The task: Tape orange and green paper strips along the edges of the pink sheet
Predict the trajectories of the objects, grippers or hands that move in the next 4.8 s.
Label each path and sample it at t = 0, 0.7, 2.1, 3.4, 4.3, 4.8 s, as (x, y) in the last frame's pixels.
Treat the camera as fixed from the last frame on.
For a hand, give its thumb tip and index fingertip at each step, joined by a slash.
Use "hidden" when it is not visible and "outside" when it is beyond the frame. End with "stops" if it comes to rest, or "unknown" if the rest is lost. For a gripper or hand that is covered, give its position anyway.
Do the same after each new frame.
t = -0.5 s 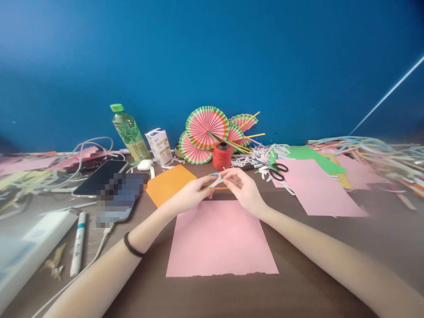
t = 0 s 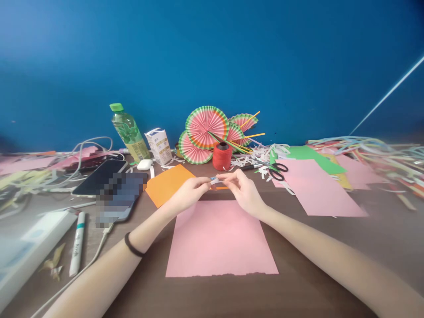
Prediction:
white tape roll: (209, 180) (207, 178) (187, 171) stops
short white tape piece: hidden (218, 174) (227, 185) (224, 189) stops
left hand: (210, 183)/(214, 191) (210, 180)/(218, 183) (211, 196)/(220, 191) (208, 196)/(221, 195) (207, 195)/(224, 190) (207, 196)/(226, 193)
right hand: (225, 182)/(226, 184) (225, 181)/(229, 184) (229, 178)/(235, 182) (227, 183)/(231, 187) stops

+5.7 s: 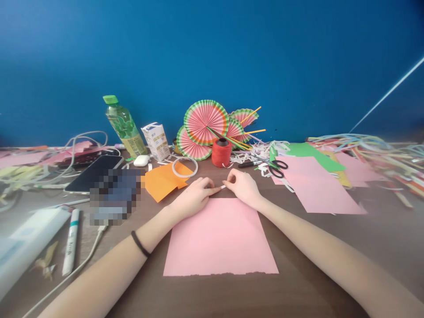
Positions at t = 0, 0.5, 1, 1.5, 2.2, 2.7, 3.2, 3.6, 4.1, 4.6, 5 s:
white tape roll: (184, 167) (184, 167) (184, 167) (184, 167) (185, 166) (187, 169) (195, 164) (202, 171) (203, 172) (201, 174) (201, 176)
left hand: (206, 192)/(225, 189) (206, 192)/(224, 190) (206, 193)/(223, 190) (206, 192)/(223, 190) (192, 181)/(199, 174) (188, 181)/(192, 176) (197, 176)/(200, 172) (207, 184)/(212, 168) (206, 183)/(211, 174) (207, 183)/(211, 173) (209, 184)/(212, 186)
right hand: (225, 182)/(230, 183) (227, 178)/(229, 183) (228, 182)/(230, 183) (230, 181)/(233, 176) (231, 182)/(228, 183) (232, 179)/(228, 179) (232, 175)/(224, 170) (223, 187)/(210, 169) (223, 187)/(209, 169) (224, 187)/(210, 171) (222, 185)/(213, 181)

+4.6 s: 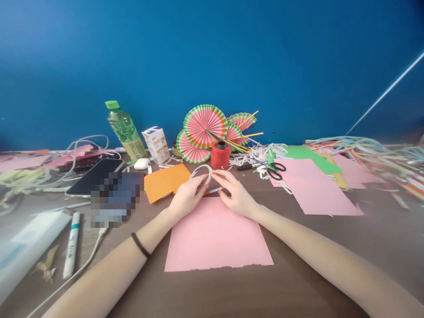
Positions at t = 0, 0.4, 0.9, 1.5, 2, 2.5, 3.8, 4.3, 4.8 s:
short white tape piece: hidden hidden hidden hidden hidden (226, 173) (233, 184) stops
left hand: (207, 186)/(210, 176) (208, 187)/(211, 189) (208, 187)/(210, 192) (205, 189)/(211, 190) (205, 189)/(212, 187) (201, 183)/(204, 177) (211, 195)/(221, 192) stops
right hand: (223, 190)/(209, 174) (221, 188)/(212, 183) (220, 188)/(214, 185) (217, 191)/(215, 184) (220, 191)/(213, 187) (230, 173)/(233, 174) (234, 181)/(238, 184) stops

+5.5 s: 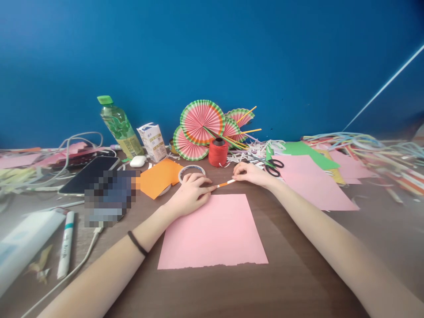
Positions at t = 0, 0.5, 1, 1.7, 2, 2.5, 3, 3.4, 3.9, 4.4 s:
orange paper strip: (214, 188) (215, 188) (215, 188) (215, 188) (215, 188) (215, 186) (202, 190) (198, 192) stops
short white tape piece: (231, 181) (231, 181) (231, 181) (231, 181) (230, 181) (230, 176) (216, 176) (213, 174) (214, 178) (216, 176)
right hand: (232, 178)/(236, 180) (233, 179)/(236, 180) (233, 179)/(236, 180) (232, 179)/(238, 180) (232, 178)/(238, 178) (232, 173)/(235, 174) (221, 177)/(220, 174) (220, 174)/(215, 168) (215, 179)/(216, 179) (221, 169)/(222, 176)

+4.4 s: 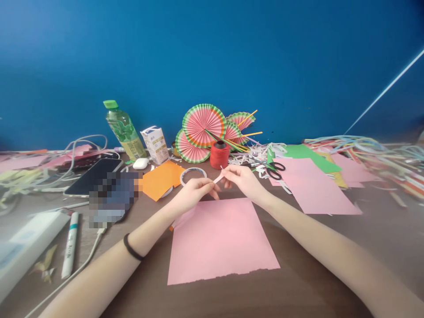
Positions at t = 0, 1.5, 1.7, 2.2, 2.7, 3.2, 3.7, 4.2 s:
orange paper strip: (201, 195) (195, 213) (195, 214) (194, 214) (198, 207) (197, 204) (201, 206) (213, 185)
short white tape piece: (218, 178) (216, 184) (216, 184) (216, 184) (246, 155) (266, 155) hidden hidden
left hand: (214, 184)/(219, 191) (213, 190)/(219, 201) (214, 190)/(219, 202) (213, 191)/(217, 203) (211, 189)/(217, 194) (209, 187)/(215, 180) (216, 189)/(222, 180) (213, 190)/(217, 189)
right hand: (222, 171)/(223, 178) (219, 186)/(215, 190) (220, 187)/(216, 191) (220, 186)/(217, 189) (250, 156)/(247, 157) (269, 156)/(266, 156) (223, 175)/(220, 172) (235, 168)/(234, 164)

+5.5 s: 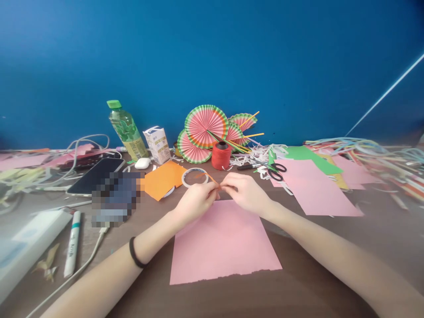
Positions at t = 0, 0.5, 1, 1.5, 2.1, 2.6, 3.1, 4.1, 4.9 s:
orange paper strip: (218, 186) (218, 186) (217, 182) (211, 178) (222, 184) (224, 185) (224, 187) (231, 164) (210, 182)
left hand: (215, 192)/(219, 198) (214, 192)/(220, 197) (215, 186)/(220, 190) (210, 182)/(217, 179) (221, 187)/(219, 193) (216, 184)/(218, 187) (220, 186)/(223, 191) (205, 179)/(207, 184) (208, 181)/(213, 183)
right hand: (224, 186)/(220, 194) (225, 187)/(221, 193) (241, 169)/(240, 172) (266, 156)/(267, 165) (229, 181)/(222, 178) (228, 186)/(225, 188) (227, 189)/(224, 192) (236, 161)/(234, 164) (256, 151)/(257, 153)

